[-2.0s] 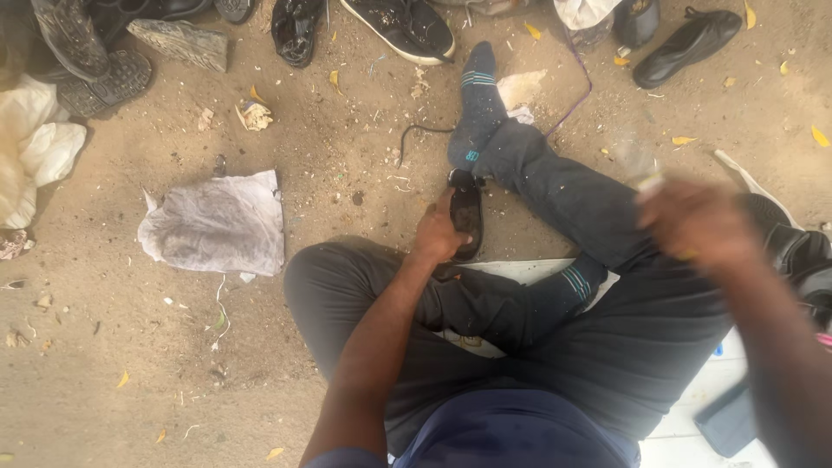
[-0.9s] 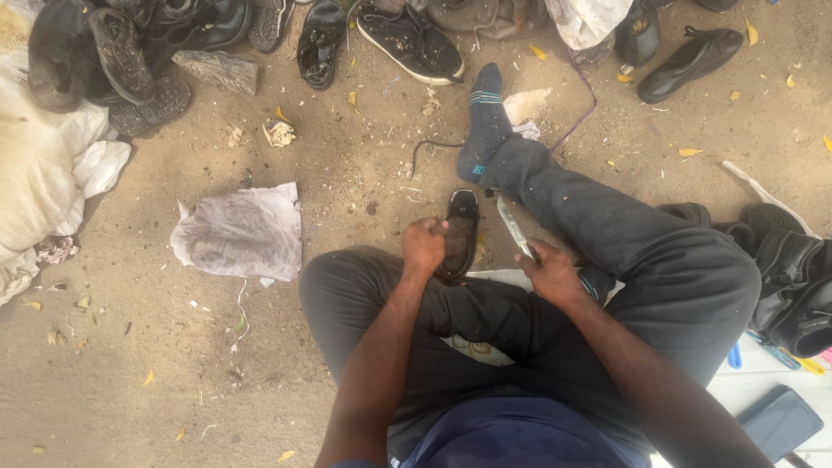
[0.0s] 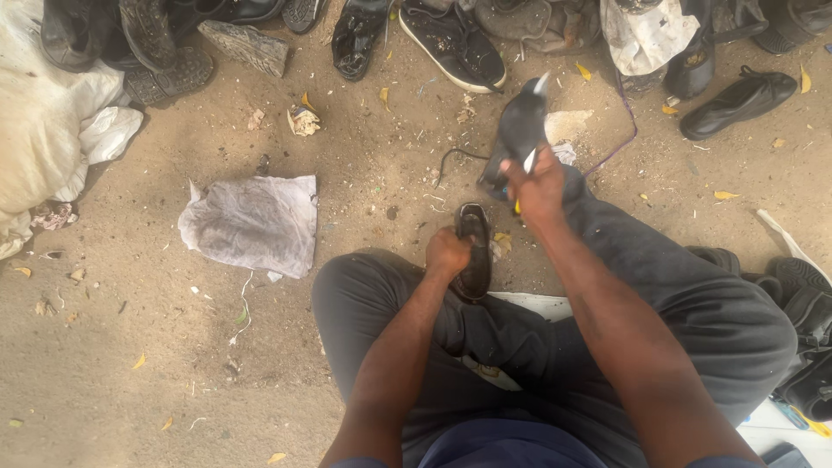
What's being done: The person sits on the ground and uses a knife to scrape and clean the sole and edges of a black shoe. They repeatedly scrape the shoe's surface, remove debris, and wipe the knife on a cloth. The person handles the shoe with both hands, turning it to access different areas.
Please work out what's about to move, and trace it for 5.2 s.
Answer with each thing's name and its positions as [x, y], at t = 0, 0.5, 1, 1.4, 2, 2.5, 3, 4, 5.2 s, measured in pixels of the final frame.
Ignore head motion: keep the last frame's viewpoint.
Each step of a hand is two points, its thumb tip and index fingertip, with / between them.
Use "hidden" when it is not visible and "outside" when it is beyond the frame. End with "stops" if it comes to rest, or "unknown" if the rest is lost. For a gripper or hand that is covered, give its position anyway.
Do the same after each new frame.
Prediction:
knife with yellow handle: [530, 156] [555, 191] [580, 226] [555, 237] [464, 185] [465, 151] [558, 110] outside [573, 14]
worn black shoe sole: [472, 251] [492, 240] hidden hidden hidden hidden hidden hidden hidden
pale pink cloth: [251, 225] [251, 225] [251, 225] [305, 209] [459, 239] [445, 199] [535, 174] hidden hidden
stained white sack piece: [647, 35] [647, 35] [647, 35] [647, 35] [647, 35] [647, 35] [647, 35] [647, 35] [527, 55]
left hand: [474, 233]/[466, 232] [497, 224]/[485, 227] [70, 98]/[68, 85] [282, 207]/[252, 201] [446, 207]/[469, 208] [440, 192]/[448, 195] [491, 234]/[496, 215] [493, 222]/[491, 211] [498, 233]/[493, 222]
right hand: [501, 163]/[513, 146] [654, 193]/[661, 177] [568, 254]/[571, 238] [544, 268]/[553, 250] [452, 212]/[467, 211] [460, 177]/[453, 175] [530, 140]/[527, 147] outside [589, 51]/[601, 24]

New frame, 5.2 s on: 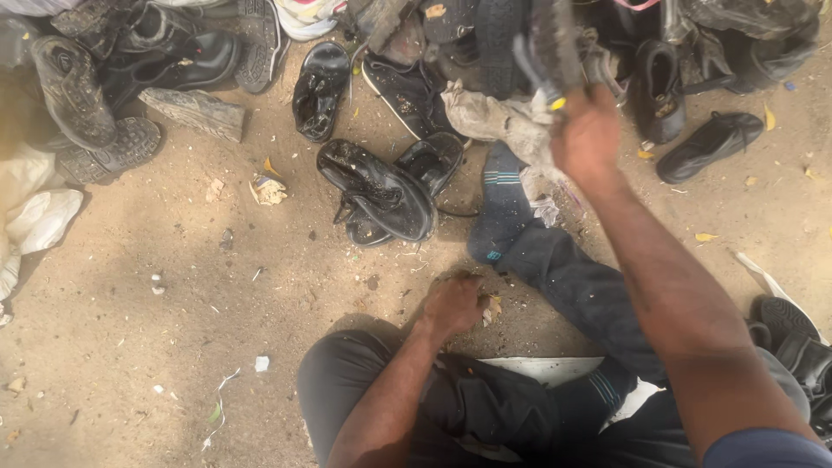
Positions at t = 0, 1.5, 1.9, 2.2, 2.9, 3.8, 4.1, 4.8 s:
knife with yellow handle: [543, 86] [502, 322] [502, 329] [502, 326] [487, 304] [484, 310] [479, 300] [475, 309]
dusty dark shoe: [556, 45] [446, 267] [439, 267] [470, 277] [471, 283] [474, 282] [476, 279] [474, 274]
stained white sack piece: [501, 124] [531, 146] stops
left hand: [488, 299]/[480, 284] [441, 305]/[434, 288] [428, 294]/[428, 286] [460, 299]/[461, 289] [459, 301]/[464, 293] [466, 295]/[466, 291] [465, 290]/[463, 281] [464, 290]/[465, 283]
right hand: [562, 120]/[571, 96] [509, 352]/[506, 354] [509, 362]/[513, 350] [508, 354]/[511, 346] [502, 330]/[503, 309] [504, 346]/[504, 312] [496, 334]/[495, 308] [475, 329]/[472, 329]

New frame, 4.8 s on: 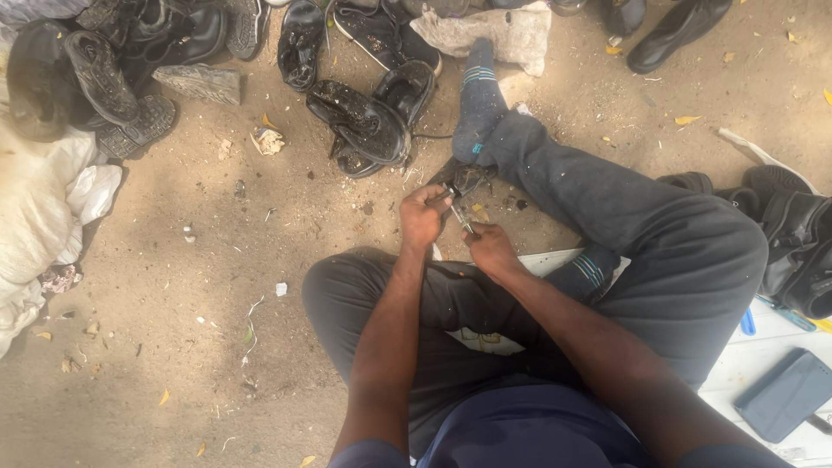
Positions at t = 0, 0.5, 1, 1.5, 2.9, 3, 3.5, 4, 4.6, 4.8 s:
knife with yellow handle: [463, 218] [466, 225] [479, 238] [483, 260] [501, 273] [509, 268] [494, 223] [486, 230] [478, 206] [484, 200]
dusty dark shoe: [458, 185] [462, 186] [475, 197] [476, 204] [490, 209] [471, 211] [426, 206] [421, 201] [428, 196] [441, 208]
left hand: [450, 201]/[450, 194] [459, 204]/[458, 195] [473, 213]/[471, 203] [478, 219]/[472, 209] [477, 244]/[483, 244] [485, 250]/[487, 247] [476, 197]/[472, 197] [474, 192]/[471, 191] [465, 165]/[463, 164] [459, 165]/[461, 172]
right hand: [464, 236]/[464, 239] [465, 241]/[465, 250] [472, 251]/[471, 253] [475, 272]/[476, 276] [502, 285]/[507, 297] [506, 274]/[512, 280] [500, 235]/[501, 231] [487, 240]/[493, 237] [479, 212]/[482, 207] [486, 209]/[489, 206]

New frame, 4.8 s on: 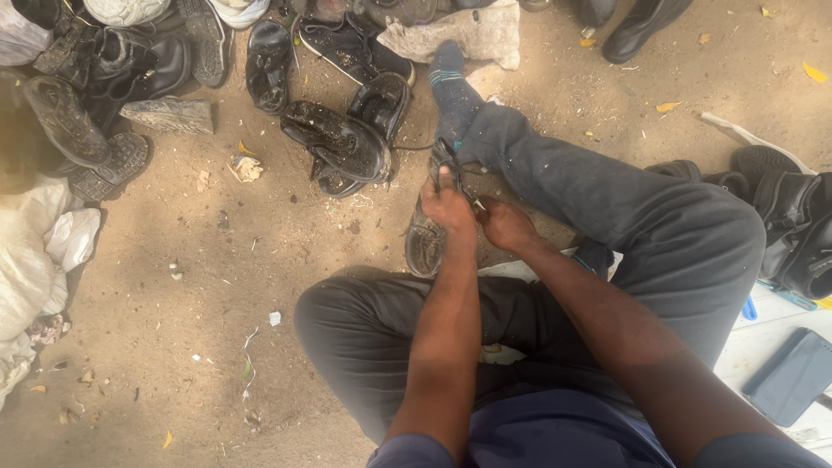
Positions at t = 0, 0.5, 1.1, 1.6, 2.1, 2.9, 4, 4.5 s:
knife with yellow handle: [474, 202] [476, 223] [455, 210] [463, 248] [476, 223] [470, 246] [466, 248] [450, 205]
dusty dark shoe: [432, 214] [439, 216] [428, 207] [438, 185] [438, 200] [438, 203] [402, 225] [390, 230]
left hand: [445, 169]/[448, 175] [449, 193]/[438, 207] [430, 185]/[427, 175] [456, 209]/[424, 202] [453, 186]/[443, 205] [449, 186]/[442, 205] [381, 224]/[388, 236] [414, 193]/[404, 195]
right hand: [478, 211]/[481, 207] [482, 233]/[482, 227] [466, 231]/[476, 232] [472, 262]/[479, 260] [484, 235]/[487, 235] [477, 263]/[485, 265] [475, 284]/[480, 263] [465, 228]/[461, 203]

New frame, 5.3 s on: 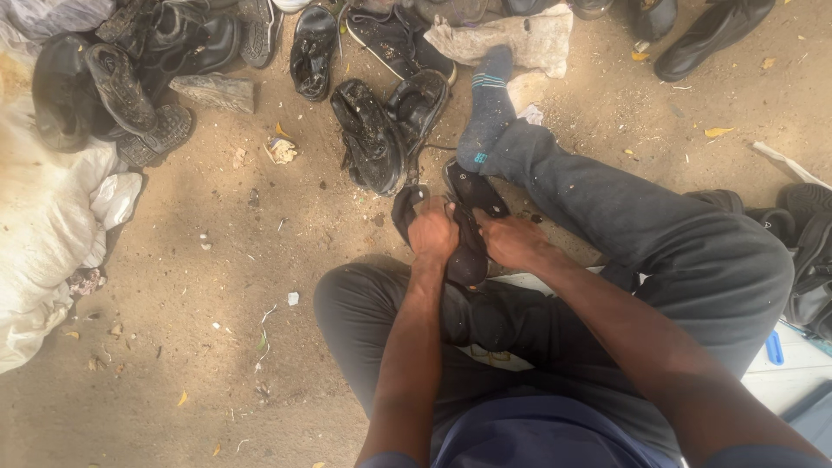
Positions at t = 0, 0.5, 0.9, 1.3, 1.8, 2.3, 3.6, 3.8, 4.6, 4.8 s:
knife with yellow handle: [473, 221] [490, 243] [522, 278] [466, 244] [527, 246] [491, 239] [691, 99] [557, 177] [535, 182] [531, 176]
dusty dark shoe: [449, 238] [439, 239] [445, 272] [446, 288] [404, 208] [465, 206] hidden hidden hidden hidden
flat black shoe sole: [477, 191] [477, 191] [477, 191] [477, 191] [477, 191] [477, 191] [485, 204] [481, 241] hidden hidden
dirty black lace-up shoe: [369, 135] [369, 135] [369, 135] [369, 135] [369, 135] [369, 135] [369, 135] [369, 135] [371, 144] [429, 203]
left hand: [448, 202]/[440, 205] [444, 212]/[437, 212] [451, 261]/[446, 258] [463, 283]/[457, 281] [383, 201]/[377, 201] [453, 202]/[437, 176] [471, 202]/[462, 199] [456, 236]/[458, 235] [420, 162]/[362, 173] [506, 207]/[441, 195]
right hand: [483, 234]/[480, 210] [513, 261]/[505, 239] [543, 288]/[524, 271] [495, 260]/[477, 240] [545, 259]/[543, 252] [508, 256]/[503, 241] [645, 137]/[651, 133] [561, 202]/[562, 189] [539, 211]/[542, 195] [534, 204]/[535, 188]

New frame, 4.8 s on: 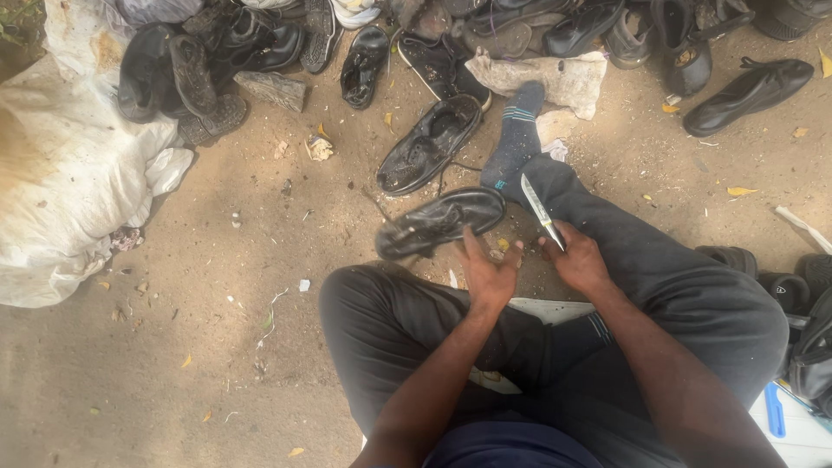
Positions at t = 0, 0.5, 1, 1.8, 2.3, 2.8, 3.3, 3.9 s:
knife with yellow handle: [543, 214] [534, 228] [511, 267] [465, 274] [447, 230] [458, 247] [444, 255] [479, 265]
dirty black lace-up shoe: [439, 222] [444, 242] [452, 214] [449, 217] [450, 209] [452, 210] [457, 214] [475, 218]
left hand: [513, 240]/[454, 218] [430, 260]/[422, 250] [437, 243]/[431, 239] [438, 238]/[436, 227] [435, 231]/[434, 227] [437, 229]/[435, 222] [439, 233]/[439, 224] [472, 250]/[473, 241]
right hand: [542, 242]/[546, 227] [535, 256]/[542, 234] [520, 290]/[522, 272] [477, 293]/[487, 286] [459, 251]/[464, 239] [465, 266]/[465, 255] [446, 272]/[441, 273] [483, 275]/[479, 277]

